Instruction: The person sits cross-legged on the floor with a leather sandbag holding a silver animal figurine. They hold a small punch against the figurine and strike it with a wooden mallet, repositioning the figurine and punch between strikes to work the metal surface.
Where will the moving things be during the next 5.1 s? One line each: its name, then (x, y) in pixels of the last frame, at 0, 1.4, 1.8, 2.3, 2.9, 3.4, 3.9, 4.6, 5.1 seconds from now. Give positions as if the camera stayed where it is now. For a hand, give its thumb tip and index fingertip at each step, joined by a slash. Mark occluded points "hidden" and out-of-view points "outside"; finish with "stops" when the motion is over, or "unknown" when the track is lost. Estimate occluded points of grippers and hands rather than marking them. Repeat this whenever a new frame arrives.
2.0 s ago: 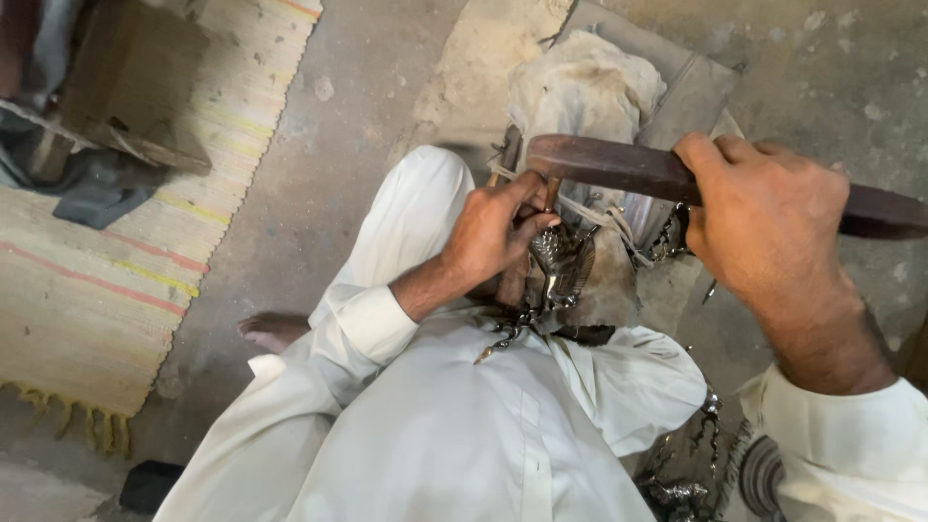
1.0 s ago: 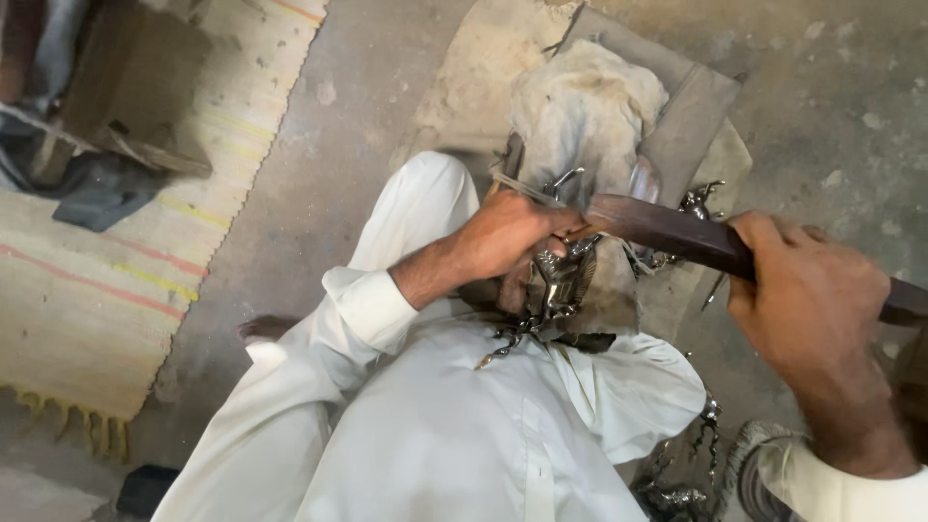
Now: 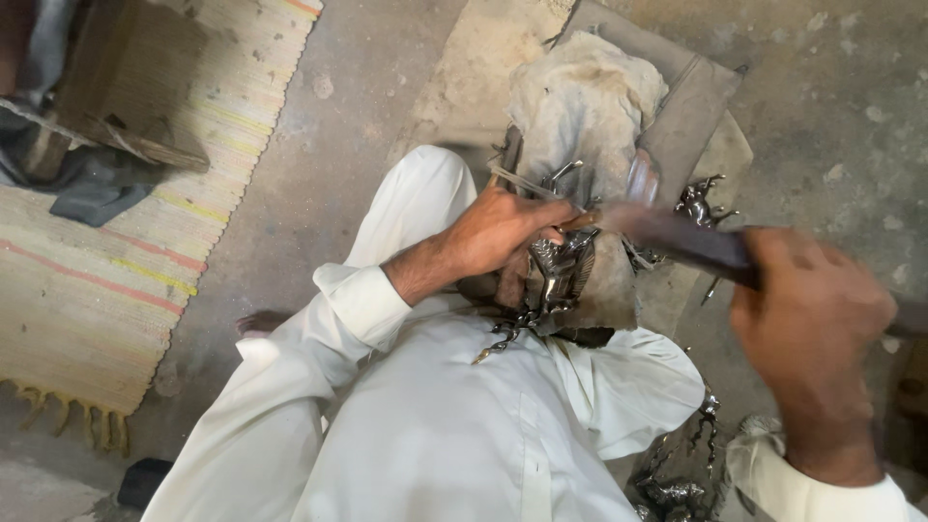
dark wooden mallet: (747, 261) (745, 286) (718, 295) (704, 302) (716, 292) (594, 382) (591, 379) (693, 315) (739, 247)
small wooden-handled punch: (576, 223) (593, 239) (595, 243) (596, 245) (590, 226) (555, 283) (539, 236) (551, 227) (583, 225)
left hand: (559, 237)/(563, 220) (565, 249)/(590, 228) (557, 236)/(602, 231) (562, 250)/(590, 237) (558, 240)/(585, 226) (561, 333)/(556, 315) (542, 278)/(550, 249) (566, 246)/(561, 217) (577, 254)/(577, 223)
right hand: (747, 274)/(752, 242) (723, 299)/(750, 278) (715, 312)/(734, 288) (705, 319)/(722, 289) (715, 307)/(730, 285) (603, 331)/(602, 326) (593, 325)/(587, 320) (654, 329)/(667, 301) (722, 278)/(733, 214)

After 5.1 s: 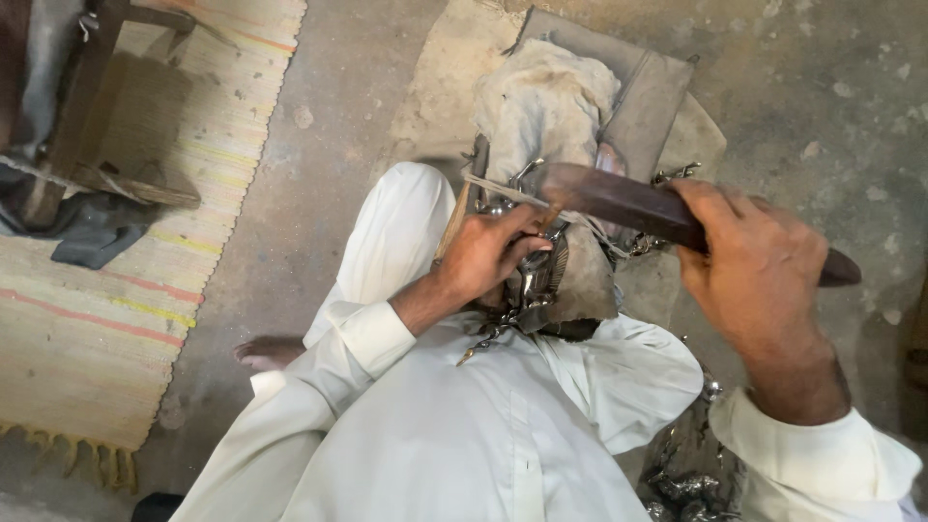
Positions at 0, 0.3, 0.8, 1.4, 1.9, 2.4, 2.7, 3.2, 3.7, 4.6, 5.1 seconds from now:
dark wooden mallet: (689, 222) (696, 240) (723, 268) (732, 290) (672, 296) (685, 228) (701, 232) (703, 264) (749, 253) (717, 256) (668, 256)
small wooden-handled punch: (548, 219) (561, 220) (579, 243) (582, 246) (549, 205) (544, 223) (562, 212) (581, 230) (586, 226) (579, 227) (541, 205)
left hand: (546, 247)/(542, 218) (550, 246)/(555, 215) (555, 261)/(575, 236) (557, 260)/(579, 239) (546, 234)/(544, 202) (545, 239)/(538, 218) (557, 236)/(549, 214) (559, 248)/(573, 223) (558, 240)/(583, 216) (554, 248)/(567, 224) (543, 229)/(533, 203)
right hand: (679, 254)/(677, 191) (693, 255)/(693, 212) (695, 278)/(724, 261) (698, 295)/(728, 290) (660, 308)/(677, 287) (682, 245)/(682, 209) (694, 251)/(700, 215) (698, 278)/(705, 256) (702, 272)/(731, 266) (686, 261)/(710, 256) (661, 266)/(674, 244)

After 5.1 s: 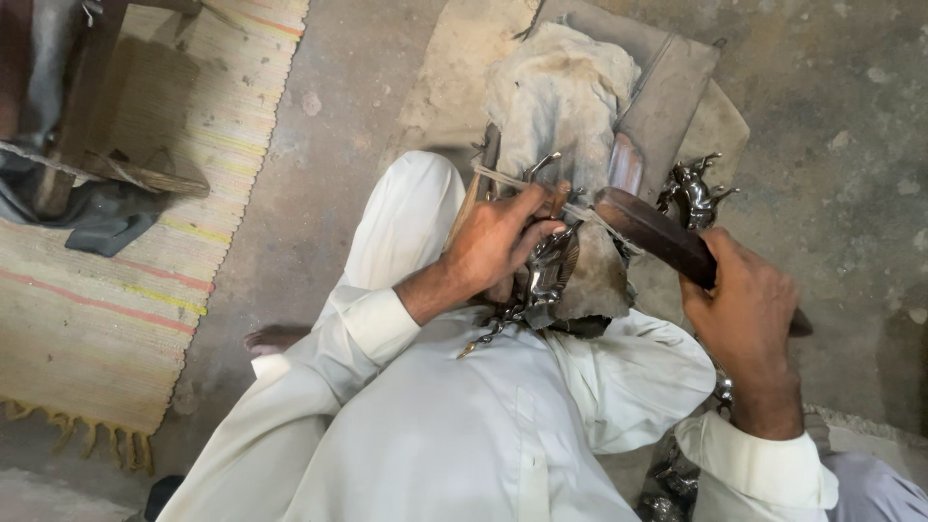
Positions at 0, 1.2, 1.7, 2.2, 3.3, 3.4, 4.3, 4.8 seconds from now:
dark wooden mallet: (693, 258) (740, 243) (733, 269) (728, 269) (752, 242) (784, 216) (719, 222) (748, 242)
small wooden-handled punch: (558, 203) (596, 217) (607, 215) (605, 219) (602, 200) (600, 197) (579, 207) (614, 221)
left hand: (560, 229)/(550, 201) (578, 239)/(590, 209) (578, 234)/(599, 206) (581, 234)/(600, 207) (581, 229)/(591, 195) (579, 228)/(592, 191) (576, 226)/(571, 197) (588, 243)/(611, 214)
right hand: (686, 269)/(700, 246) (744, 268)/(748, 235) (719, 280)/(737, 258) (717, 280)/(731, 257) (728, 259)/(754, 239) (743, 247)/(770, 229) (715, 238)/(725, 211) (730, 259)/(753, 241)

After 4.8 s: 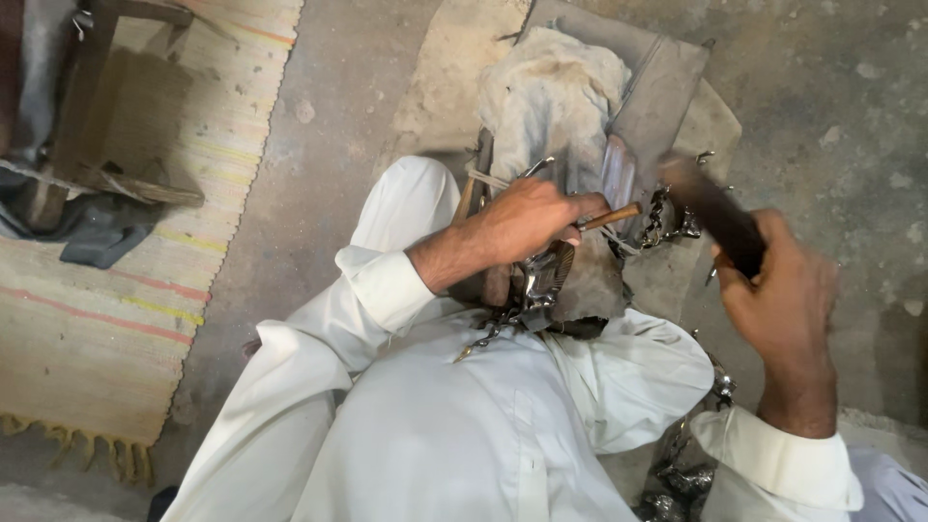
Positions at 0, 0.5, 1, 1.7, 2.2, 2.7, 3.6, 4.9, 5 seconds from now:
dark wooden mallet: (737, 236) (721, 261) (609, 377) hidden hidden hidden (619, 329) (752, 169) (757, 140)
small wooden-handled punch: (605, 219) (603, 209) (481, 159) (504, 176) (504, 179) (478, 157) (561, 162) (591, 180) (592, 182)
silver horned animal figurine: (541, 268) (541, 268) (541, 268) (537, 258) (550, 247) (560, 263) stops
left hand: (580, 241)/(601, 212) (578, 228)/(595, 199) (469, 181)/(487, 161) (524, 192)/(509, 177) (527, 202)/(503, 193) (480, 182)/(486, 158) (566, 211)/(572, 183) (589, 221)/(577, 195) (589, 225)/(576, 198)
right hand: (719, 253)/(742, 235) (710, 280)/(729, 258) (617, 350)/(629, 338) (523, 327)/(517, 320) (546, 319)/(545, 323) (598, 314)/(587, 318) (639, 268)/(616, 278) (742, 189)/(741, 140) (744, 180)/(752, 133)

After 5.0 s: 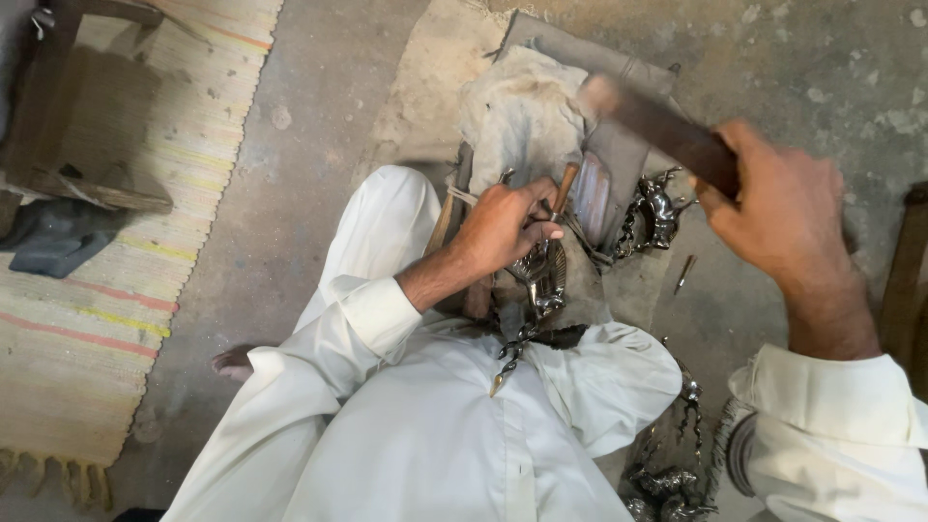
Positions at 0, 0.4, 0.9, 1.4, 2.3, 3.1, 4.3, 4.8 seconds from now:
dark wooden mallet: (710, 157) (701, 194) (728, 206) (748, 240) (707, 275) (734, 168) (712, 232) (713, 277)
small wooden-handled punch: (563, 193) (564, 195) (582, 197) (596, 226) (580, 207) (570, 197) (584, 209) (591, 241)
left hand: (560, 233)/(548, 207) (563, 234)/(555, 205) (569, 239)/(570, 208) (565, 260)/(577, 235) (569, 246)/(573, 210) (565, 238)/(561, 204) (567, 246)/(576, 214) (562, 271)/(580, 245)
right hand: (700, 192)/(706, 150) (672, 219)/(694, 186) (721, 232)/(731, 193) (710, 282)/(739, 262) (681, 296)/(710, 277) (710, 208)/(744, 175) (714, 257)/(728, 220) (700, 294)/(723, 275)

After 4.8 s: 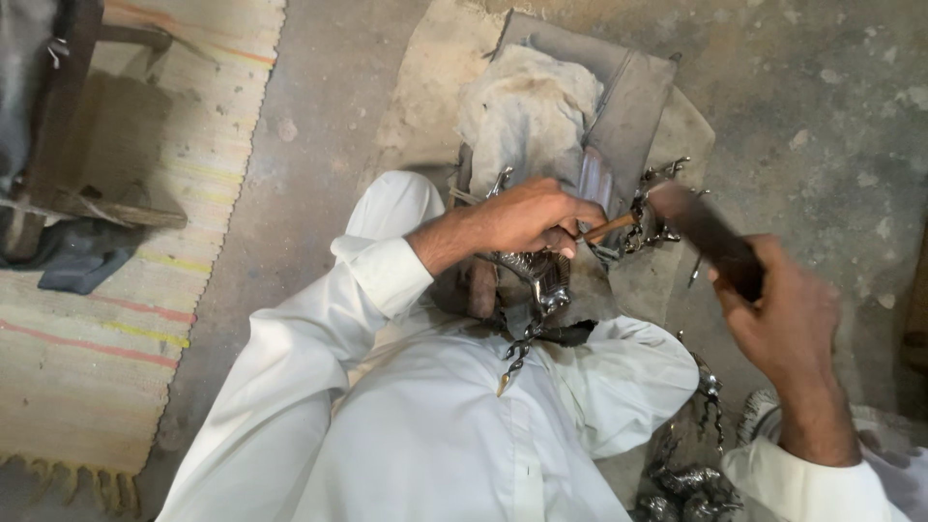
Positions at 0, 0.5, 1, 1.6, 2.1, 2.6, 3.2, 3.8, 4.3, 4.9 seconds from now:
dark wooden mallet: (732, 261) (722, 301) (747, 210) (736, 202) (721, 277) (712, 294) (721, 220) (742, 243) (764, 288) (725, 278)
small wooden-handled punch: (603, 229) (604, 243) (592, 199) (579, 205) (602, 238) (593, 248) (575, 223) (596, 224) (609, 235) (606, 229)
left hand: (574, 261)/(592, 233) (571, 265)/(590, 241) (580, 239)/(585, 206) (570, 242)/(569, 207) (574, 265)/(589, 238) (565, 273)/(583, 247) (559, 257)/(564, 226) (575, 248)/(586, 225) (576, 251)/(597, 230) (583, 247)/(598, 225)
right hand: (719, 279)/(743, 258) (717, 315)/(737, 293) (716, 244)/(750, 221) (722, 234)/(745, 205) (717, 300)/(736, 270) (694, 316)/(717, 298) (710, 252)/(726, 217) (725, 274)/(744, 253) (714, 295)/(746, 295) (714, 283)/(746, 273)

